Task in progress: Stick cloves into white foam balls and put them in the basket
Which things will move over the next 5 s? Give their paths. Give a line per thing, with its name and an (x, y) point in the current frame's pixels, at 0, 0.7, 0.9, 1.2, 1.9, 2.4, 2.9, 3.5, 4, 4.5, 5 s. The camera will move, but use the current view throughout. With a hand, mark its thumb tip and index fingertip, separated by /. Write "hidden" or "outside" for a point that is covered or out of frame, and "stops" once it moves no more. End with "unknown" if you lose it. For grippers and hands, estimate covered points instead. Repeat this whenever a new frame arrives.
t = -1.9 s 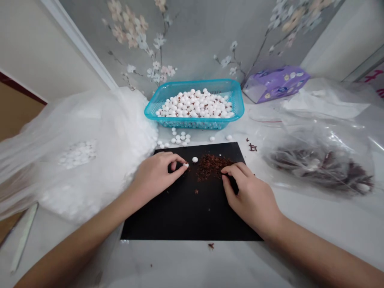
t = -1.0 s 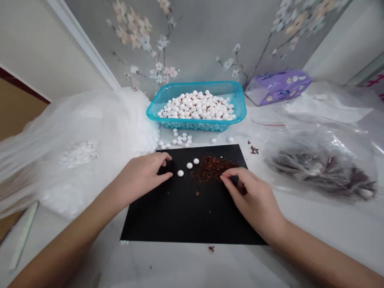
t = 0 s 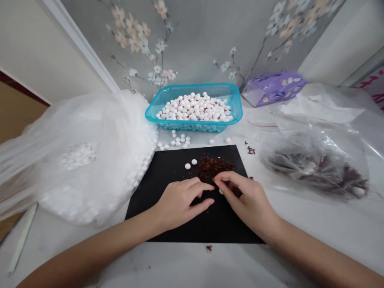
white foam ball: (221, 191) (209, 189) (208, 188) (208, 188) (208, 188) (208, 189) (207, 189) (208, 189) (209, 190) (208, 190) (212, 188)
left hand: (211, 200)/(213, 190) (206, 192)/(209, 187) (207, 191)/(209, 187) (208, 191)/(207, 187) (208, 191)/(206, 188) (208, 193)/(207, 188) (207, 191)/(207, 188) (208, 193)/(208, 190) (208, 193)/(208, 190) (209, 193)/(207, 191) (204, 190)/(202, 180)
right hand: (220, 182)/(216, 184) (222, 178)/(218, 181) (217, 183)/(213, 187) (216, 184)/(211, 188) (216, 189)/(209, 190) (218, 190)/(209, 191) (216, 197)/(210, 197) (221, 197)/(214, 197) (221, 195)/(213, 198) (223, 198)/(212, 201) (224, 178)/(219, 176)

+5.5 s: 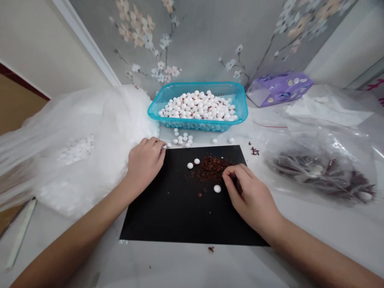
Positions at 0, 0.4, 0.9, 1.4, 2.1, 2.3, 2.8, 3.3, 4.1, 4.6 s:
white foam ball: (164, 146) (200, 175) (210, 190) (210, 190) (209, 190) (209, 190) (210, 192) (210, 192) (210, 191) (212, 195)
left hand: (163, 148)/(164, 148) (197, 177)/(194, 167) (206, 193)/(207, 182) (208, 194)/(208, 182) (209, 193)/(207, 183) (208, 194)/(208, 183) (210, 195)/(209, 184) (209, 195)/(209, 184) (209, 193)/(206, 179) (210, 197)/(207, 185)
right hand: (227, 177)/(225, 179) (228, 178)/(224, 179) (220, 188)/(215, 189) (219, 191)/(212, 190) (224, 201)/(214, 204) (224, 202)/(214, 201) (226, 202)/(216, 204) (226, 204)/(215, 203) (216, 194)/(208, 187) (218, 196)/(215, 198)

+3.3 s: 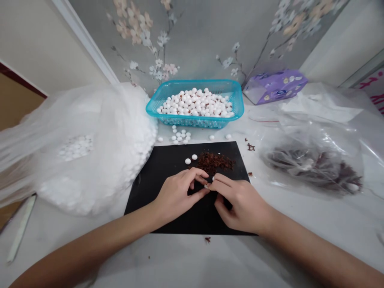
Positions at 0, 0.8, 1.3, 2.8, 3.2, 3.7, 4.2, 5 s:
white foam ball: (206, 186) (207, 184) (208, 188) (191, 168) stops
white foam ball: (160, 139) (160, 139) (160, 139) (160, 139) (160, 139) hidden hidden (205, 189)
small brown clove: (250, 174) (250, 174) (250, 174) (243, 173) (240, 169) hidden hidden hidden
left hand: (206, 189)/(206, 178) (205, 187)/(203, 173) (207, 191)/(204, 179) (190, 169)/(191, 169) (190, 169)/(189, 172) (180, 159)/(180, 154) (168, 148)/(166, 139) (208, 195)/(206, 191)
right hand: (222, 197)/(211, 196) (213, 188)/(205, 181) (214, 189)/(211, 192) (252, 173)/(247, 177) (249, 169)/(245, 173) (234, 160)/(233, 142) (224, 165)/(228, 150) (226, 172)/(229, 166)

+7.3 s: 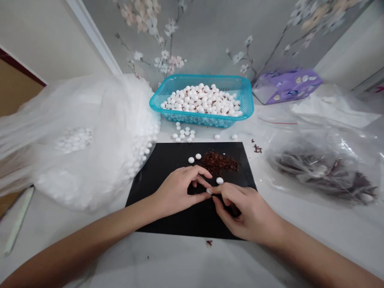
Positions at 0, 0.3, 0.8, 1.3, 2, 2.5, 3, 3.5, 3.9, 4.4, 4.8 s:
white foam ball: (209, 190) (209, 191) (210, 190) (188, 153) (187, 147) stops
white foam ball: hidden hidden hidden hidden hidden (171, 143) (204, 186) stops
left hand: (211, 194)/(209, 181) (212, 194)/(209, 180) (211, 193)/(209, 181) (187, 156)/(189, 153) (173, 147)/(183, 144) (171, 144)/(172, 143) (204, 189)/(205, 189) (202, 185)/(205, 184) stops
right hand: (222, 201)/(227, 211) (222, 203)/(226, 210) (220, 203)/(225, 214) (222, 198)/(217, 202) (213, 200)/(204, 195) (220, 199)/(208, 197) (216, 198)/(208, 200) (216, 197)/(208, 197) (221, 197)/(209, 195) (215, 199)/(214, 199) (216, 197)/(209, 200)

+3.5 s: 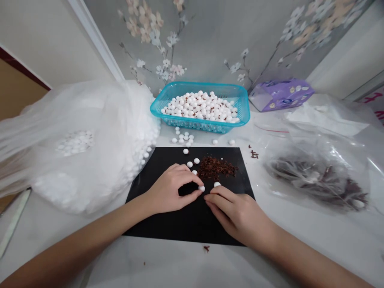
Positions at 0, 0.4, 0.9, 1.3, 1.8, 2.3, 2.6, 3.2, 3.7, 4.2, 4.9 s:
white foam ball: (202, 188) (202, 189) (203, 188) (202, 188) (203, 188) (205, 193) (205, 192) (205, 192) (204, 191) (204, 192) (183, 162)
left hand: (200, 190)/(203, 188) (201, 189)/(203, 189) (201, 190)/(202, 189) (201, 190)/(203, 190) (202, 190)/(203, 189) (203, 195)/(206, 183) (204, 195)/(206, 183) (205, 195)/(203, 185) (205, 195)/(202, 189) (205, 194)/(203, 189) (181, 162)/(179, 159)
right hand: (214, 201)/(206, 202) (219, 202)/(208, 200) (213, 203)/(212, 204) (214, 202)/(207, 205) (215, 203)/(208, 206) (218, 195)/(211, 194) (216, 197)/(209, 195) (215, 200)/(208, 201) (216, 201)/(207, 200) (218, 207)/(209, 211) (235, 174)/(230, 171)

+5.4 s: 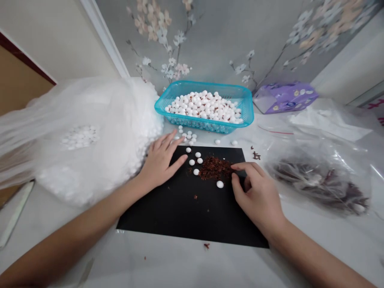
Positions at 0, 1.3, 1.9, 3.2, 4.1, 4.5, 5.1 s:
white foam ball: hidden (182, 151) (208, 193) stops
left hand: (184, 156)/(185, 139) (182, 155)/(183, 151) (207, 195)/(210, 192) (204, 194)/(207, 191) (205, 194)/(204, 192) stops
right hand: (236, 175)/(233, 171) (249, 180)/(241, 175) (239, 177)/(238, 182) (220, 193)/(210, 194) (212, 196)/(212, 198) (212, 197)/(215, 202) (212, 195)/(212, 196)

